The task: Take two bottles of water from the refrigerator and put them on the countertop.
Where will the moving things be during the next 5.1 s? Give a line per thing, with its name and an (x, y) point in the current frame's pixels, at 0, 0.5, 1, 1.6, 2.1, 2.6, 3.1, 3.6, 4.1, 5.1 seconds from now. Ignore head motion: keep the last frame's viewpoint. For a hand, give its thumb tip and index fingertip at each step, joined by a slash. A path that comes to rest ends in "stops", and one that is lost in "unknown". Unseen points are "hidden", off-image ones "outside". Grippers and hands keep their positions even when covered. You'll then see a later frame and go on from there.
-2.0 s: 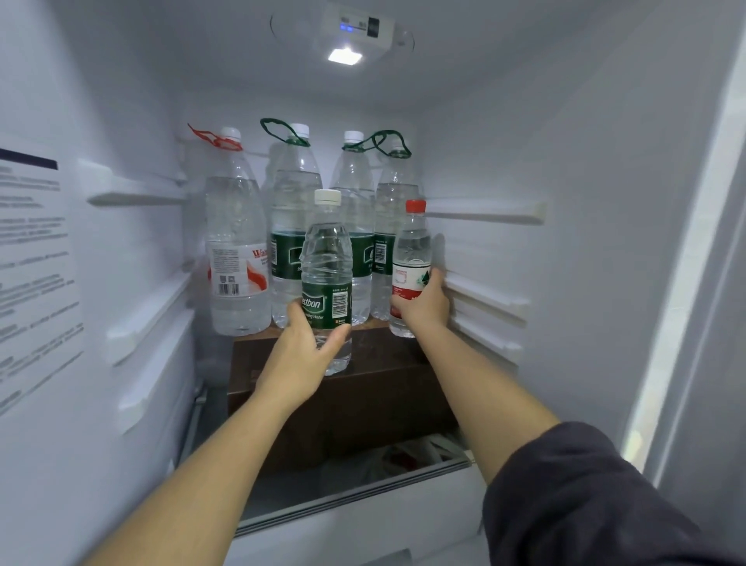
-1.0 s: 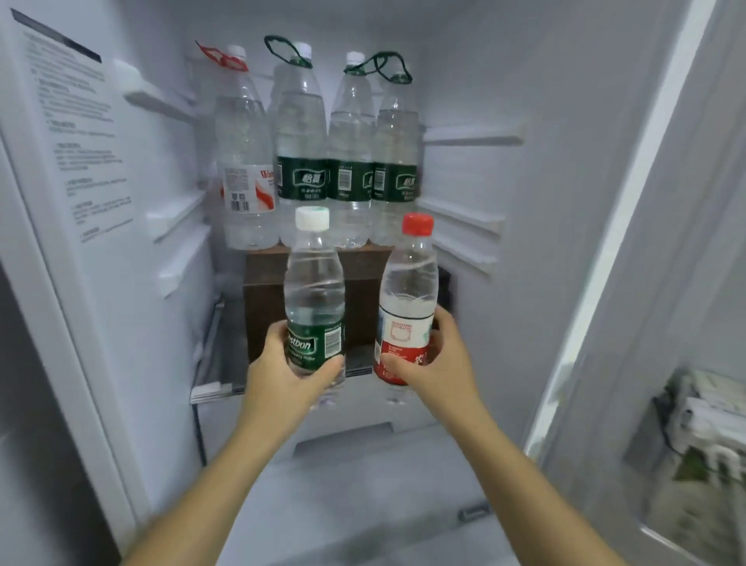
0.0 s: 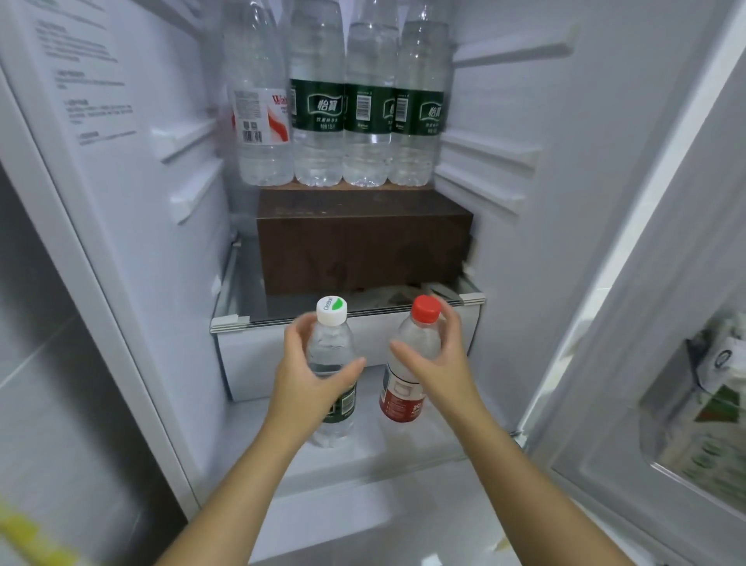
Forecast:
small water bottle with white cap and green label: (332, 371) (333, 368) (331, 370) (331, 363) (412, 437) (596, 466) hidden hidden hidden hidden
small water bottle with red cap and red label: (410, 365) (408, 362) (408, 360) (410, 358) (523, 431) outside hidden hidden hidden hidden
left hand: (365, 364)/(325, 319) (361, 366)/(334, 329) (360, 398)/(326, 345) (360, 384)/(338, 360) (468, 493)/(412, 427) outside/(604, 458) unknown
right hand: (389, 346)/(420, 301) (382, 370)/(405, 331) (378, 386)/(406, 337) (380, 382)/(398, 364) (480, 480)/(503, 448) outside/(737, 536) unknown

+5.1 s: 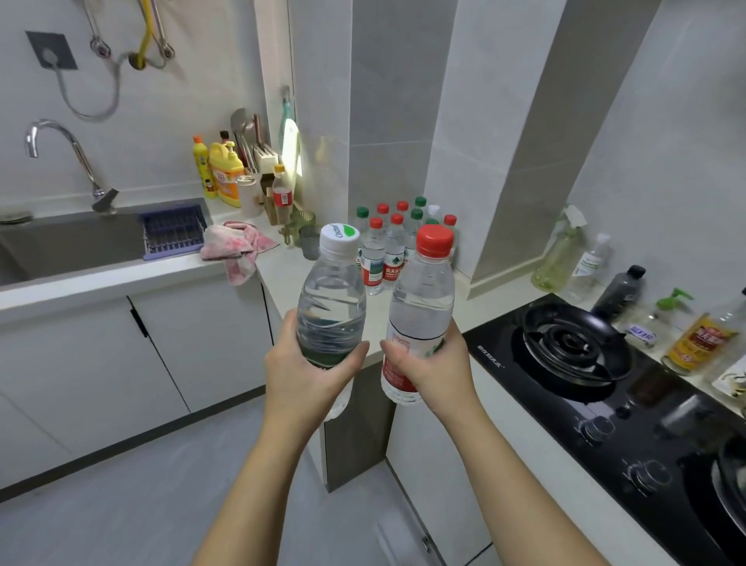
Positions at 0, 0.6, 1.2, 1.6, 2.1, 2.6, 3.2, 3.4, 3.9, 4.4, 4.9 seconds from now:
small water bottle with white cap and green label: (331, 321) (404, 268) (382, 283) (383, 288) (383, 278) (385, 271) (386, 277) stops
small water bottle with red cap and red label: (418, 315) (434, 271) (419, 289) (422, 295) (413, 279) (409, 270) stops
left hand: (369, 344)/(333, 313) (426, 282)/(407, 264) (399, 294)/(383, 284) (392, 306)/(384, 283) (392, 299)/(371, 273) (397, 290)/(371, 266) (361, 256)/(353, 256) (361, 250)/(353, 254) (362, 249)/(353, 256) (361, 261)/(352, 256) (361, 263)/(352, 255)
right hand: (379, 346)/(407, 306) (419, 287)/(433, 267) (409, 299)/(421, 289) (403, 306)/(420, 302) (403, 301)/(416, 290) (403, 293)/(414, 285) (435, 271)/(452, 270) (432, 265)/(449, 267) (433, 256)/(447, 262) (436, 263)/(452, 268) (435, 264)/(451, 267)

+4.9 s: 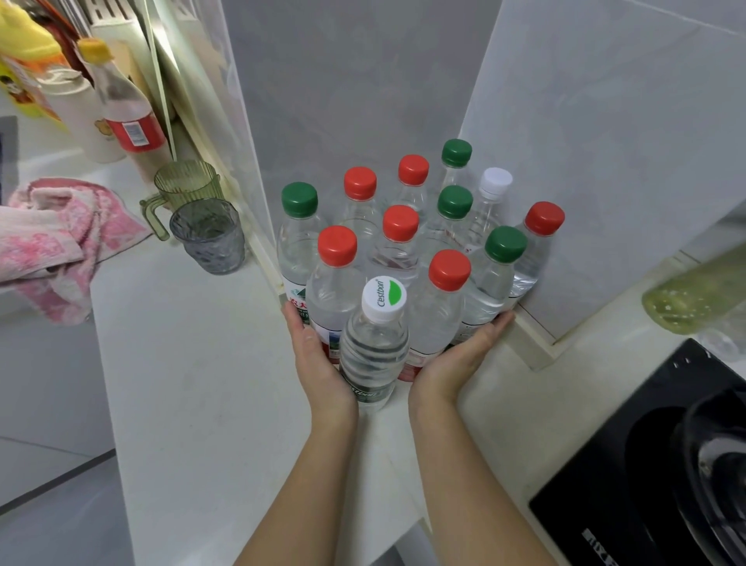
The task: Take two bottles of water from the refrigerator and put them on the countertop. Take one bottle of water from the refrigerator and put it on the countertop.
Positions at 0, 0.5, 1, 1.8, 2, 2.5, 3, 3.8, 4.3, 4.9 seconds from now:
small water bottle with red cap and red label: (432, 316) (417, 319) (417, 319) (417, 319) (417, 319) (417, 319) (417, 319) hidden hidden hidden
left hand: (311, 321)/(294, 287) (311, 339)/(298, 305) (384, 399)/(314, 327) (331, 487)/(263, 393) outside/(205, 467) unknown
right hand: (490, 322)/(514, 309) (481, 325)/(514, 303) (444, 350)/(503, 309) (448, 449)/(482, 374) (445, 508)/(473, 404) unknown

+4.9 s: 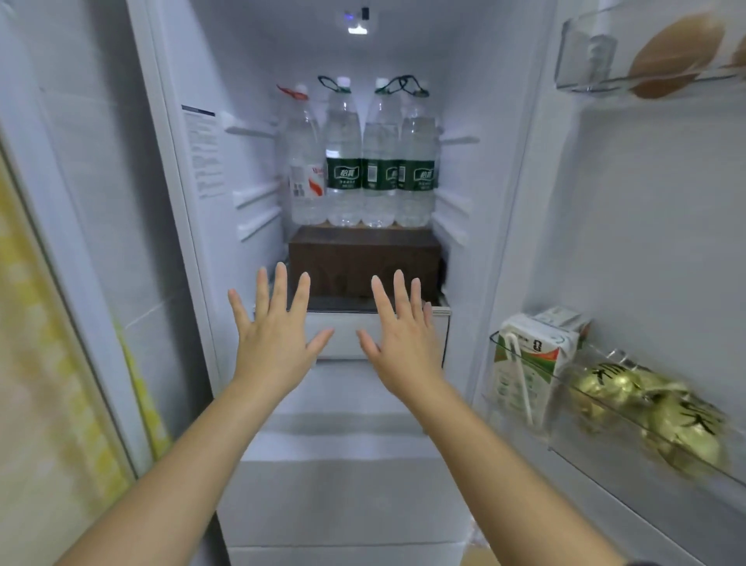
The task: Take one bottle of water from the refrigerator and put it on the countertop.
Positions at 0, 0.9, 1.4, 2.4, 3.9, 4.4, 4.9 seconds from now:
large water bottle with red handle and red-white label: (305, 159) (305, 159) (301, 154) (314, 155) (356, 157) (351, 165) (356, 183)
left hand: (331, 322)/(301, 269) (314, 206)/(280, 194) (325, 202)/(298, 192) (340, 219)/(310, 205) (356, 227)/(334, 185) (355, 237)/(322, 195) (302, 206)/(328, 202)
right hand: (361, 326)/(379, 274) (354, 226)/(364, 208) (355, 229)/(362, 214) (358, 229)/(368, 216) (377, 99)/(385, 100) (387, 113)/(375, 114) (424, 123)/(413, 122)

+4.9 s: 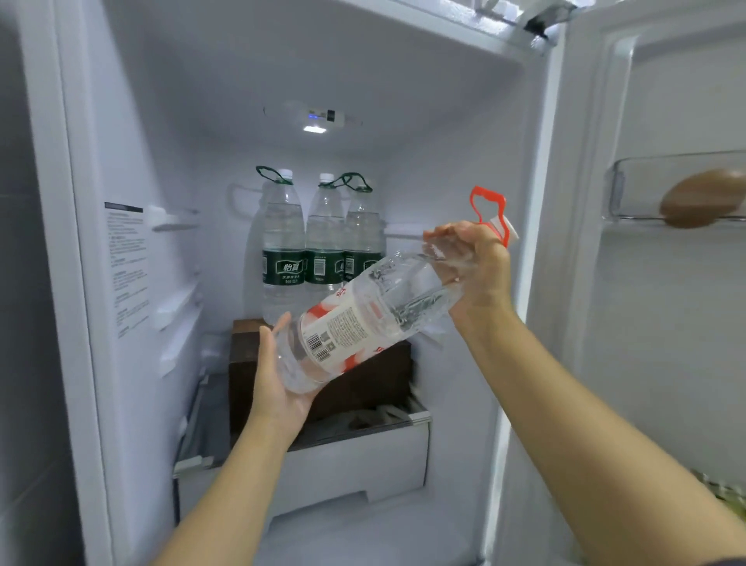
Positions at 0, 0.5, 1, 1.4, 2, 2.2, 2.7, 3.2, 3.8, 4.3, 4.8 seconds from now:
large water bottle with red handle and red-white label: (385, 306) (456, 384) (443, 483) outside outside hidden hidden hidden hidden hidden hidden
left hand: (269, 324)/(297, 313) (292, 397)/(354, 383) (309, 467)/(349, 452) (356, 532)/(391, 523) outside outside unknown
right hand: (449, 235)/(442, 234) (548, 284)/(514, 273) (528, 400)/(508, 395) (582, 516)/(570, 506) unknown

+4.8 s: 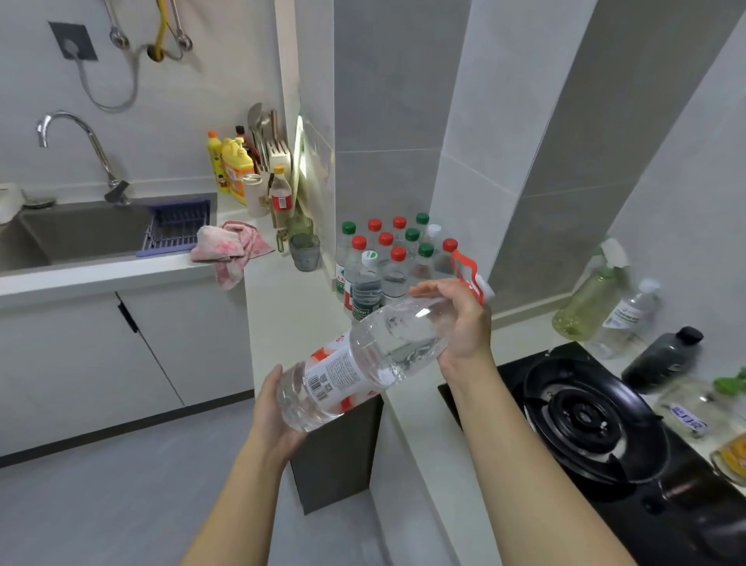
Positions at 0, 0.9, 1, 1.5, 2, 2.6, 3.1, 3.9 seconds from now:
large water bottle with red handle and red-white label: (375, 355) (406, 313) (408, 310) (437, 287) (454, 278) stops
left hand: (284, 368)/(318, 367) (402, 376)/(393, 355) (410, 375)/(398, 353) (434, 349)/(421, 332) (443, 335)/(431, 326) (444, 336)/(429, 323) (444, 336)/(427, 323) (334, 351)/(310, 297)
right hand: (432, 287)/(419, 289) (411, 272)/(419, 275) (413, 273)/(420, 276) (441, 250)/(448, 247) (458, 243)/(466, 246) (459, 243)/(465, 246) (455, 238)/(470, 234) (409, 340)/(434, 296)

